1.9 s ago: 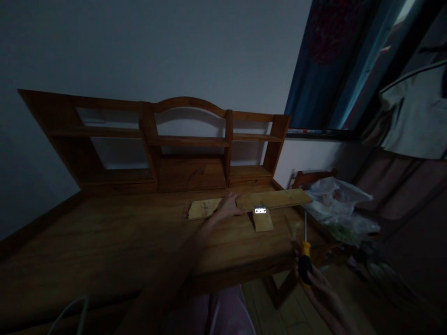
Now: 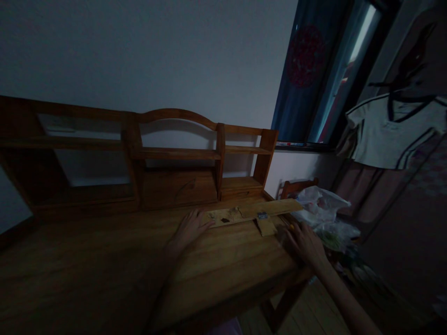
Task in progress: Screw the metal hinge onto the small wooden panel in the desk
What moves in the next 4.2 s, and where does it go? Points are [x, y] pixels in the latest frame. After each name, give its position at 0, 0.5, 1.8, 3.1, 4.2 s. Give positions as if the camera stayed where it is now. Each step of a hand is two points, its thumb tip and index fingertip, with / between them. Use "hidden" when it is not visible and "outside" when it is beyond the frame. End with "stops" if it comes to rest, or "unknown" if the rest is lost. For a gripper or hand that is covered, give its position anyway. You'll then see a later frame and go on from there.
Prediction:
left hand: [212, 222]/[207, 211] [214, 225]/[209, 211] [214, 225]/[209, 213] [208, 222]/[213, 219] [214, 226]/[217, 219]
right hand: [287, 232]/[291, 228] [260, 228]/[267, 216] [262, 227]/[267, 218] [268, 224]/[271, 220] [271, 222]/[273, 219]

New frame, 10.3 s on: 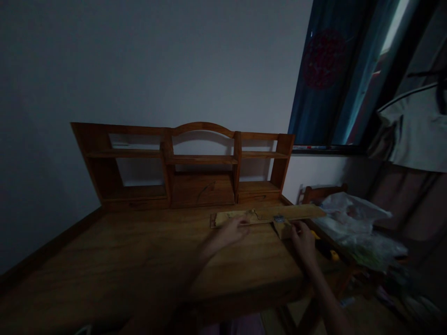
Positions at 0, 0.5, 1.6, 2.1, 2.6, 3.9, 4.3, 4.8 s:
wooden plank with hinged small panel: [269, 215] [268, 215] [198, 218] [202, 225] stops
right hand: [293, 227]/[291, 224] [294, 227]/[291, 224] [302, 226]/[299, 224] [300, 228]/[298, 225] [288, 220]/[285, 218] [222, 221]/[220, 222] [222, 221]/[219, 219] [224, 220]/[220, 218]

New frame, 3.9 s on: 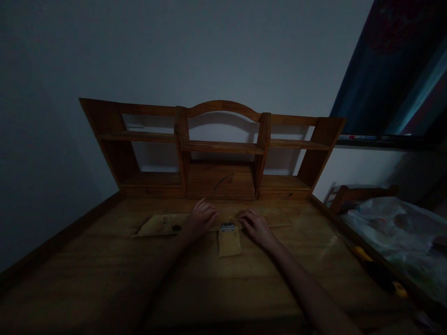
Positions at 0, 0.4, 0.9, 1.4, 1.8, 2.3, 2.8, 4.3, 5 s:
yellow and black screwdriver: [371, 264] [371, 264] [371, 264] [371, 264] [371, 264] [371, 264] [371, 264] [369, 257] [324, 207]
left hand: [216, 214]/[218, 215] [217, 214]/[219, 215] [218, 214]/[219, 216] [222, 221]/[223, 222] stops
right hand: [241, 219]/[239, 220] [242, 219]/[238, 216] [243, 218]/[238, 215] [243, 217]/[238, 215] [243, 217]/[238, 215] [244, 218]/[239, 215] [244, 217]/[239, 215] [370, 266]/[362, 255] unknown

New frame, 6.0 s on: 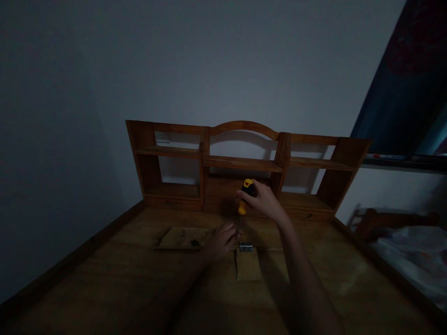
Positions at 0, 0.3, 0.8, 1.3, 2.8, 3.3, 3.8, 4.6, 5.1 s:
yellow and black screwdriver: [244, 202] [245, 204] [248, 207] [247, 207] [246, 208] [246, 210] stops
right hand: [239, 192]/[246, 193] [238, 194]/[248, 195] [238, 196]/[247, 197] [239, 196]/[248, 197] [238, 196]/[241, 185] [238, 198]/[239, 189] [241, 199]/[237, 187] stops

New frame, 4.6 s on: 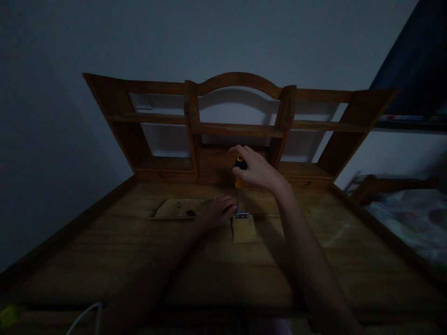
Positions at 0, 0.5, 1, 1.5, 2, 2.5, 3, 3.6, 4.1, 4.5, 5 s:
right hand: [235, 169]/[229, 154] [234, 169]/[231, 157] [234, 169]/[235, 161] [235, 170]/[234, 161] [237, 170]/[236, 162] [238, 168]/[237, 162] [235, 171]/[233, 162] [232, 167]/[231, 159] stops

